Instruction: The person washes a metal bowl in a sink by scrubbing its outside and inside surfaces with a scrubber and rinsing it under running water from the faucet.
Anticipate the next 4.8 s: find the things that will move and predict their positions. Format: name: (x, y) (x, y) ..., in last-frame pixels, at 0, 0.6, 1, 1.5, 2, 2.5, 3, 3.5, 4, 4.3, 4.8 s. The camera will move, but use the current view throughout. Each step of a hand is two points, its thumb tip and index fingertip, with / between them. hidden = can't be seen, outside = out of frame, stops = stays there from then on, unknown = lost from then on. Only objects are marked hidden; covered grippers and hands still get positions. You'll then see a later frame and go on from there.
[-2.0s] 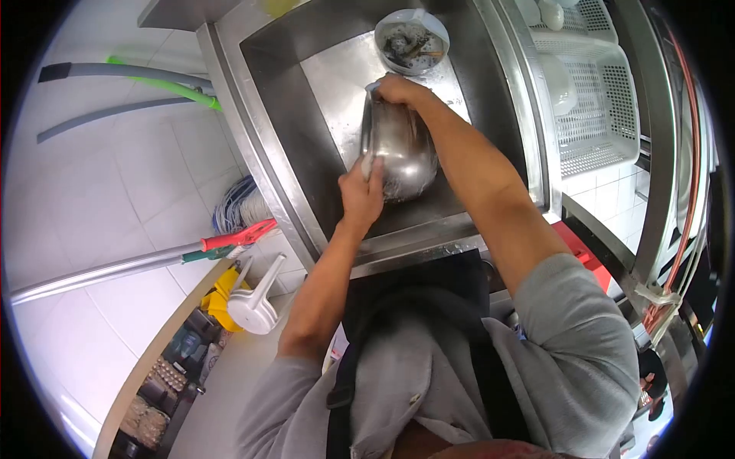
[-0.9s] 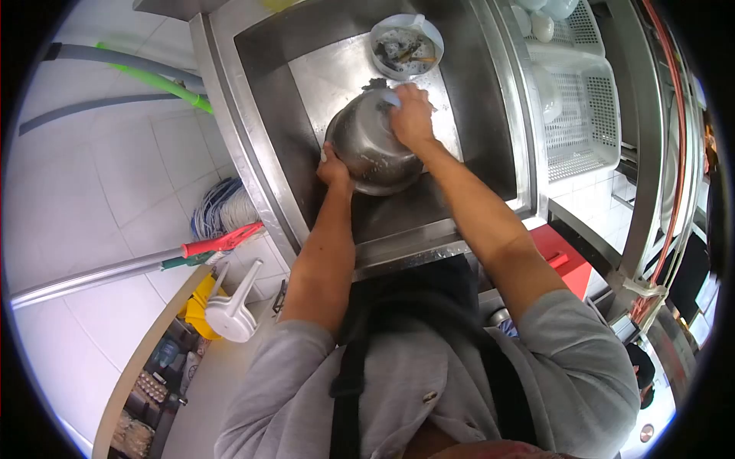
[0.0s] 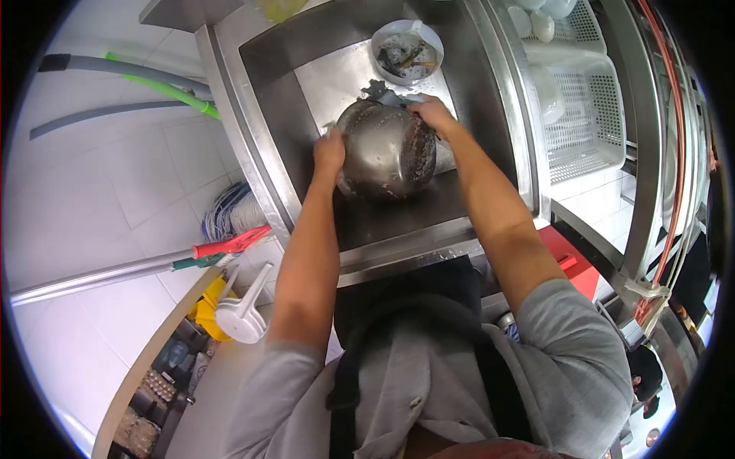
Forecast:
large stainless steel bowl: (386, 149) (381, 151) (381, 161) (376, 151) (381, 147) (380, 144) (386, 139) (383, 152) (355, 148) (305, 172) (349, 159)
dark scrubbing pad: (413, 101) (426, 152) (364, 112) (418, 137) (368, 149) (385, 112) (350, 152) (386, 119) (435, 79) (469, 54) outside
left hand: (339, 123)/(337, 139) (337, 151)/(350, 165) (337, 124)/(333, 140) (337, 144)/(339, 158) (331, 140)/(344, 148) (330, 150)/(346, 160) (332, 144)/(348, 150) (306, 158)/(328, 164) (261, 187)/(292, 176) (233, 196)/(260, 181) (284, 170)/(313, 167)
right hand: (409, 109)/(409, 105) (413, 120)/(409, 126) (365, 122)/(366, 105) (398, 116)/(395, 121) (380, 150)/(375, 136) (387, 131)/(380, 113) (362, 158)/(351, 140) (418, 86)/(411, 99) (444, 86)/(416, 91) (492, 62)/(486, 56) (330, 9)/outside

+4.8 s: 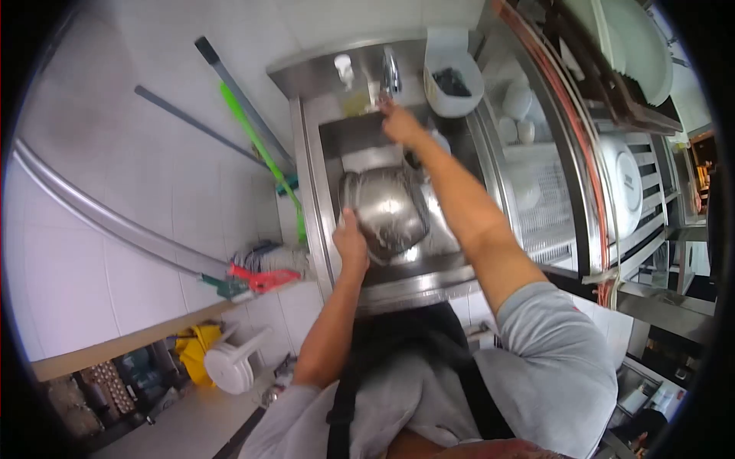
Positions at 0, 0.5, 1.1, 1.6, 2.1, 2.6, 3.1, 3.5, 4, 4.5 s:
large stainless steel bowl: (385, 211) (391, 170) (390, 166) (407, 171) (388, 163) (385, 167) (381, 172) (391, 182) (395, 186) (395, 178)
left hand: (343, 207)/(359, 214) (338, 186)/(359, 179) (356, 186)/(369, 178) (365, 171)/(376, 172) (333, 167)/(351, 168) (365, 148)/(372, 139) (389, 165)/(388, 184) (369, 213)/(370, 220) (361, 206)/(361, 205) (403, 217)/(400, 218)
right hand: (386, 115)/(381, 99) (431, 173)/(419, 180) (420, 124)/(419, 133) (447, 133)/(440, 145) (447, 162)/(435, 163) (420, 184)/(434, 153) (418, 152)/(428, 151) (424, 153)/(423, 136) (379, 220)/(385, 219) (385, 159)/(391, 164)

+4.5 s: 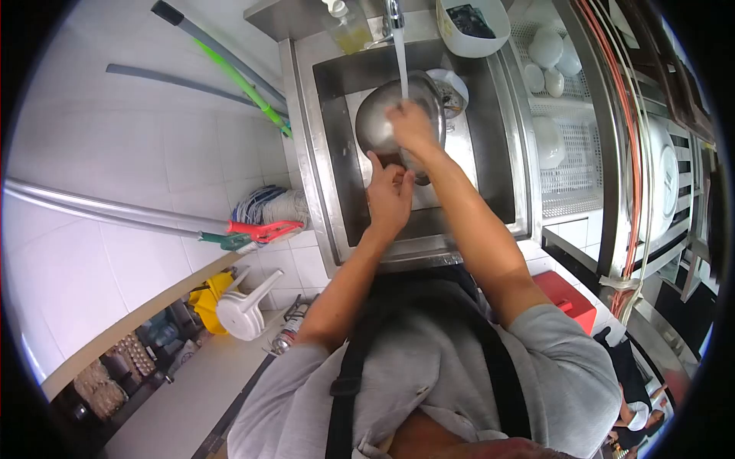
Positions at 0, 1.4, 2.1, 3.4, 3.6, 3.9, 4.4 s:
large stainless steel bowl: (400, 126) (406, 129) (392, 123) (384, 137) (367, 142) (380, 152) (431, 185)
left hand: (408, 174)/(404, 174) (369, 166)/(366, 161) (312, 152)/(320, 149) (302, 181)/(326, 177) (283, 200)/(309, 194) (295, 205)/(316, 208) (395, 279)/(367, 257)
right hand: (388, 105)/(396, 108) (394, 99)/(395, 99) (426, 136)/(422, 135) (439, 135)/(429, 132) (443, 134)/(430, 134) (456, 127)/(435, 125) (554, 137)/(497, 124)

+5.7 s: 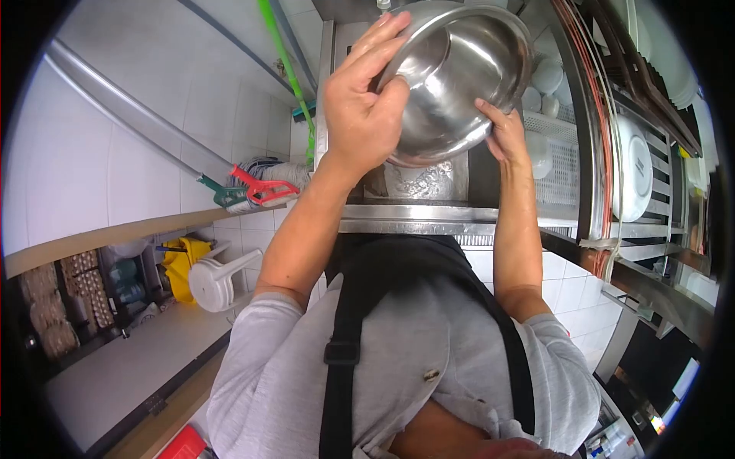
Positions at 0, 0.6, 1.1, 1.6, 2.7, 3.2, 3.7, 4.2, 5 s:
large stainless steel bowl: (450, 83) outside outside (351, 59) (346, 126) (345, 90) (352, 81) (361, 92) (363, 102)
dark scrubbing pad: (484, 36) (484, 36) (484, 36) (484, 36) (478, 29) (399, 101) (339, 116) (338, 123) (337, 130)
left hand: (397, 79)/(412, 36) (413, 43)/outside (358, 54)/(359, 51) (337, 116)/(341, 113) (323, 174)/(327, 182) (325, 135)/(303, 116) (316, 121)/(295, 94) (321, 131)/(306, 105) (321, 136)/(310, 112)
right hand: (480, 101)/(481, 85) (499, 27)/(505, 13) (455, 83)/(445, 61) (464, 123)/(463, 140) (484, 27)/(486, 25) (406, 104)/(402, 96) (343, 149)/(328, 113) (329, 147)/(324, 121) (339, 143)/(336, 124)

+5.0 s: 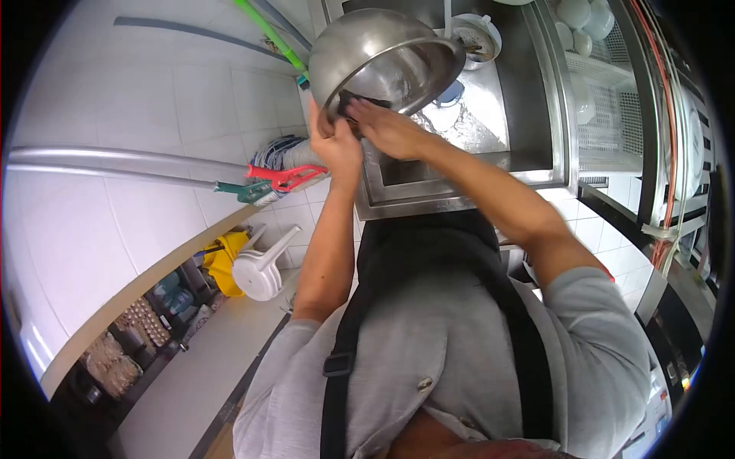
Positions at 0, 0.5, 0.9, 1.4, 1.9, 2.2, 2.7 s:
large stainless steel bowl: (384, 69) (380, 70) (385, 79) (387, 73) (382, 81) (360, 61) (373, 61)
dark scrubbing pad: (358, 107) (354, 93) (375, 105) (357, 105) (378, 89) (322, 97) (321, 81)
left hand: (341, 121)/(319, 95) (345, 123)/(320, 94) (340, 125)/(315, 98) (342, 123)/(323, 100) (324, 114)/(322, 113) (313, 102)/(304, 95) (308, 80)/(294, 74)
right hand: (363, 121)/(354, 98) (347, 111)/(338, 91) (387, 129)/(371, 105) (362, 129)/(347, 107) (376, 118)/(366, 96) (336, 112)/(316, 93) (327, 106)/(319, 91)

